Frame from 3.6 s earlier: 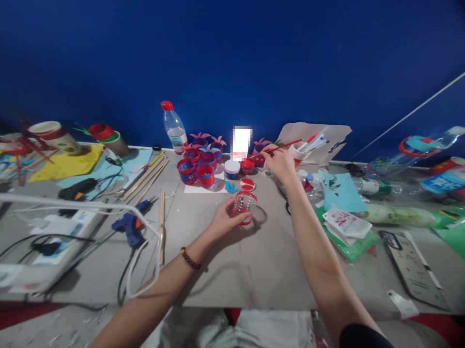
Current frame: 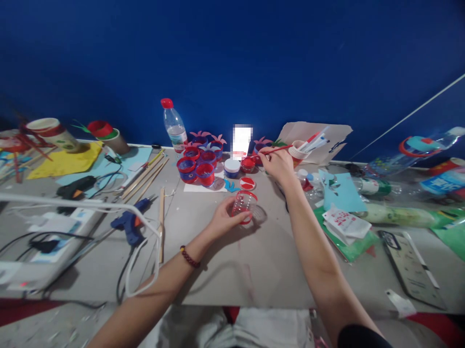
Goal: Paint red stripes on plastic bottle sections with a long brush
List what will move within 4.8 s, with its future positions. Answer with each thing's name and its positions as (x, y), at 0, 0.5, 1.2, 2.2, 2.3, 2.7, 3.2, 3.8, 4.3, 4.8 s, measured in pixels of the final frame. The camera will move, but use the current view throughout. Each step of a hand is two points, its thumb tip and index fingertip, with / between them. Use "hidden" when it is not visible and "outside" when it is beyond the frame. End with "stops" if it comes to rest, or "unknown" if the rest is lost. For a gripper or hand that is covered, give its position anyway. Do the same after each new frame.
clear plastic bottle section with red rims: (245, 207) (245, 206) (245, 206) (245, 206) (245, 206) (245, 205) (242, 204) (238, 202) (232, 198) (232, 198)
long red paintbrush: (272, 152) (269, 152) (273, 149) (272, 150) (272, 150) (280, 143) (301, 151) (306, 203) (300, 248) (293, 254)
left hand: (251, 213)/(247, 204) (251, 213)/(248, 203) (251, 213)/(247, 203) (250, 213)/(246, 202) (250, 213)/(246, 202) (251, 213)/(247, 203) (248, 207)/(246, 199) (245, 203)/(242, 200) (240, 204)/(228, 197) (239, 205)/(227, 197)
right hand: (261, 153)/(258, 154) (263, 154)/(260, 156) (264, 154)/(260, 155) (261, 152)/(259, 154) (261, 153)/(258, 155) (263, 149)/(262, 155) (289, 143)/(286, 155) (292, 199)/(285, 198) (272, 226)/(263, 221) (267, 229)/(256, 222)

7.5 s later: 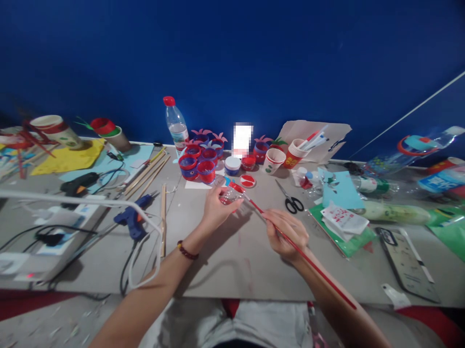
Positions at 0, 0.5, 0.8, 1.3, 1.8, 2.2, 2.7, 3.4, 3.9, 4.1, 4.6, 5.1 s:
left hand: (240, 199)/(229, 195) (239, 197)/(229, 194) (242, 201)/(232, 195) (242, 198)/(234, 193) (241, 201)/(230, 192) (239, 202)/(230, 188) (237, 199)/(227, 190) (240, 195)/(230, 186) (238, 192)/(231, 189) (236, 191)/(230, 188) (233, 188)/(232, 191) (236, 191)/(228, 187)

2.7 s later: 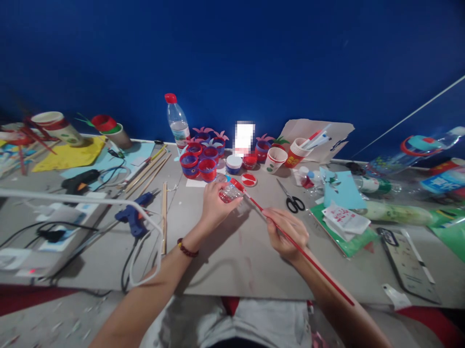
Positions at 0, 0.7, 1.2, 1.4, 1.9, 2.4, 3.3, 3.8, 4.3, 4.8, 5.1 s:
left hand: (239, 198)/(229, 188) (242, 193)/(231, 185) (239, 191)/(232, 188) (237, 190)/(232, 187) (235, 186)/(233, 190) (237, 190)/(229, 186) (239, 190)/(230, 187) (239, 191)/(230, 187) (239, 191)/(231, 187) (237, 189)/(231, 188) (234, 184)/(233, 189)

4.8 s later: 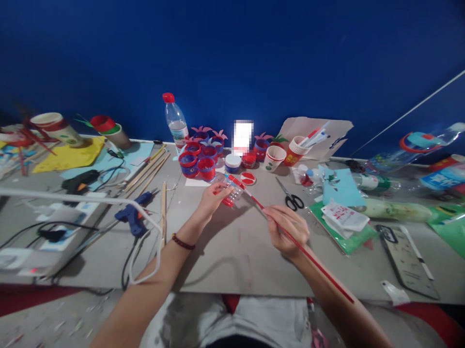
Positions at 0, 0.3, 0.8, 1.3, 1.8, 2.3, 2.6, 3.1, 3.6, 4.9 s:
long red paintbrush: (291, 237) (294, 236) (293, 237) (294, 237) (297, 235) (298, 235) (309, 237) (311, 220) stops
left hand: (235, 187)/(229, 187) (232, 183)/(232, 188) (235, 186)/(233, 189) (233, 185)/(236, 187) (229, 184)/(233, 186) (226, 184)/(231, 185) (231, 184)/(234, 186) (236, 187)/(240, 192) (233, 186)/(238, 189) (238, 188)/(237, 193)
right hand: (271, 218)/(262, 213) (274, 215)/(264, 210) (274, 218)/(264, 211) (275, 217)/(265, 212) (276, 216)/(266, 212) (277, 216)/(267, 211) (281, 219)/(282, 218) (288, 207)/(293, 213) stops

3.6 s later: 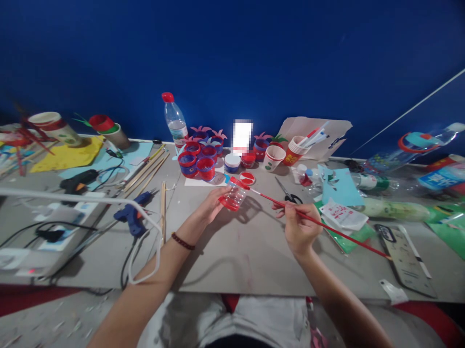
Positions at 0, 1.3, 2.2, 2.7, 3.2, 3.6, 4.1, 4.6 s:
long red paintbrush: (311, 218) (311, 220) (309, 216) (318, 216) (311, 230) (302, 235) (301, 235) (297, 235)
left hand: (232, 186)/(238, 189) (237, 188)/(236, 193) (228, 184)/(236, 189) (236, 186)/(233, 188) (241, 201)/(233, 187) (234, 197)/(237, 186) (235, 198)/(238, 185) (237, 196)/(230, 182)
right hand: (286, 206)/(289, 213) (285, 206)/(289, 212) (287, 205)/(290, 210) (295, 201)/(298, 208) (283, 211)/(277, 208) (277, 215)/(271, 211) (276, 213)/(268, 211) (271, 215)/(266, 213)

